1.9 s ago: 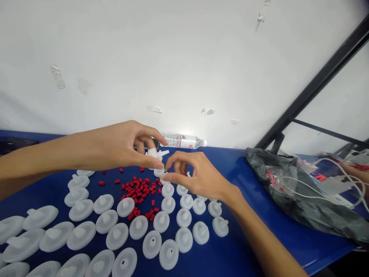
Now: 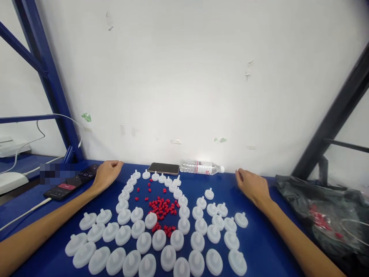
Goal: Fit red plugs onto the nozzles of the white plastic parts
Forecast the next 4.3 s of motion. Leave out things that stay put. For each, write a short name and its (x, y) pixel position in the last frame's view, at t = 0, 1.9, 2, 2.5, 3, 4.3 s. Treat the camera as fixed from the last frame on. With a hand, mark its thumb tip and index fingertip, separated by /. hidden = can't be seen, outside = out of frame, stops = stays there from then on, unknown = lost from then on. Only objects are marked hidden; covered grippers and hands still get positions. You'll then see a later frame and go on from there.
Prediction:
left hand: (128, 166)/(122, 166) (131, 178)/(126, 177) stops

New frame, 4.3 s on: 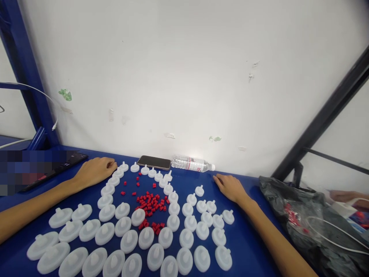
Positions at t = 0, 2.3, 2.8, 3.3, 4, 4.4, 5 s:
small red plug: (123, 193) (123, 193) (123, 193) (123, 193) (123, 193) (125, 190) (129, 186)
left hand: (116, 171)/(111, 169) (118, 172)/(112, 169) (118, 172)/(112, 170) (119, 170)/(113, 169) (119, 157)/(118, 155) (130, 193)/(127, 194) (126, 193)/(123, 197)
right hand: (214, 186)/(215, 180) (213, 187)/(215, 182) (213, 188)/(215, 183) (213, 188)/(215, 183) (212, 185)/(214, 180) (205, 179)/(206, 187) (199, 198)/(196, 189)

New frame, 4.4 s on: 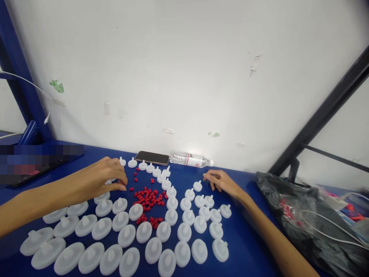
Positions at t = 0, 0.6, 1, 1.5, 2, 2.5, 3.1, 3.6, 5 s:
white plastic part with nozzle: (198, 186) (197, 186) (201, 177) (202, 166) (162, 211) (163, 210) (158, 202) (145, 205) (201, 179)
small red plug: (123, 186) (127, 182) (129, 178) (136, 174) (139, 181) (143, 189) (148, 200) hidden (202, 173)
left hand: (128, 188)/(124, 189) (123, 188)/(120, 192) (125, 179)/(128, 181) (130, 175)/(138, 171) (136, 207)/(152, 206) (139, 206)/(153, 204) (141, 200)/(149, 204) unknown
right hand: (203, 174)/(204, 182) (197, 193)/(194, 184) (198, 180)/(199, 181) (199, 170)/(199, 161) (158, 212)/(155, 194) (158, 213)/(157, 193) (158, 202)/(155, 187) (161, 213)/(149, 192) (201, 175)/(201, 176)

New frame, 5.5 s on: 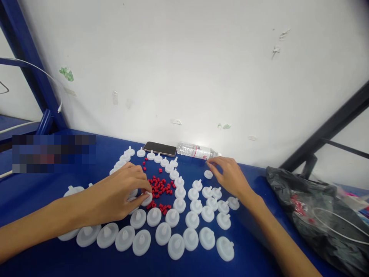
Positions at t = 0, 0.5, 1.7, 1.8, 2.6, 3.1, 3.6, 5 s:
white plastic part with nozzle: (146, 199) (156, 186) (178, 189) (178, 189) (176, 192) (176, 196) (175, 196) hidden
small red plug: hidden hidden hidden hidden (153, 176) (160, 190) (161, 192) hidden
left hand: (148, 194)/(150, 200) (152, 185)/(156, 186) (151, 189)/(147, 193) (151, 190)/(147, 193) (154, 177)/(159, 172) (157, 193)/(164, 187) (157, 194)/(166, 188) (147, 196)/(147, 215)
right hand: (209, 165)/(206, 165) (186, 181)/(184, 175) (176, 193)/(173, 181) (175, 193)/(172, 182) (173, 196)/(169, 185) (171, 201)/(168, 188) (172, 199)/(168, 187) (177, 212)/(160, 194)

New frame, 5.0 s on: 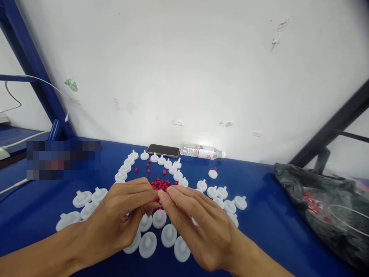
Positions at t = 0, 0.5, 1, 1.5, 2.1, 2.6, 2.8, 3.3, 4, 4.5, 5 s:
white plastic part with nozzle: hidden (231, 150) (230, 167) (227, 168) stops
white plastic part with nozzle: (177, 165) (177, 165) (177, 165) (177, 165) (177, 165) (177, 165) (177, 165) (177, 165) (190, 152) (210, 185) (212, 182)
small red plug: hidden (223, 144) (231, 161) stops
small red plug: hidden hidden (146, 180) (146, 180) (146, 180) (145, 181) (143, 182) hidden hidden hidden (201, 173)
left hand: (150, 198)/(150, 217) (151, 180)/(158, 179) (139, 177)/(151, 152) (146, 170)/(151, 170) (142, 173)/(149, 177) (144, 179)/(147, 182) (144, 180)/(143, 183) (141, 174)/(143, 177) (138, 165)/(146, 170) (195, 170)/(203, 177) (199, 169)/(205, 178)
right hand: (179, 214)/(162, 195) (228, 153)/(223, 145) (228, 163)/(230, 164) (230, 159)/(232, 154) (244, 152)/(242, 145) (237, 158)/(235, 149) (236, 159)/(234, 151) (220, 154)/(216, 153) (195, 148)/(195, 152) (195, 185)/(199, 166) (191, 187)/(201, 156)

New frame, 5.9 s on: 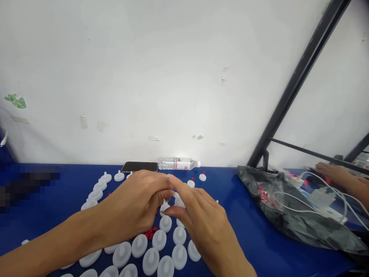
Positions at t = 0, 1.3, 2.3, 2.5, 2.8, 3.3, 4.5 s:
white plastic part with nozzle: (180, 200) hidden (240, 211) (240, 211) (240, 211) (240, 211) hidden
white plastic part with nozzle: hidden (215, 206) (183, 199) (187, 193) (189, 190) (187, 195) (211, 200)
small red plug: hidden hidden hidden (177, 186) (178, 187) hidden (211, 194)
left hand: (165, 188)/(164, 206) (146, 209)/(149, 215) (181, 188)/(181, 195) (179, 187)/(181, 190) (181, 186)/(179, 195) (164, 187)/(166, 202) (148, 201)/(159, 197)
right hand: (169, 208)/(167, 174) (218, 203)/(216, 202) (171, 204)/(177, 179) (174, 201)/(181, 178) (177, 197)/(183, 182) (179, 201)/(176, 187) (209, 202)/(208, 198)

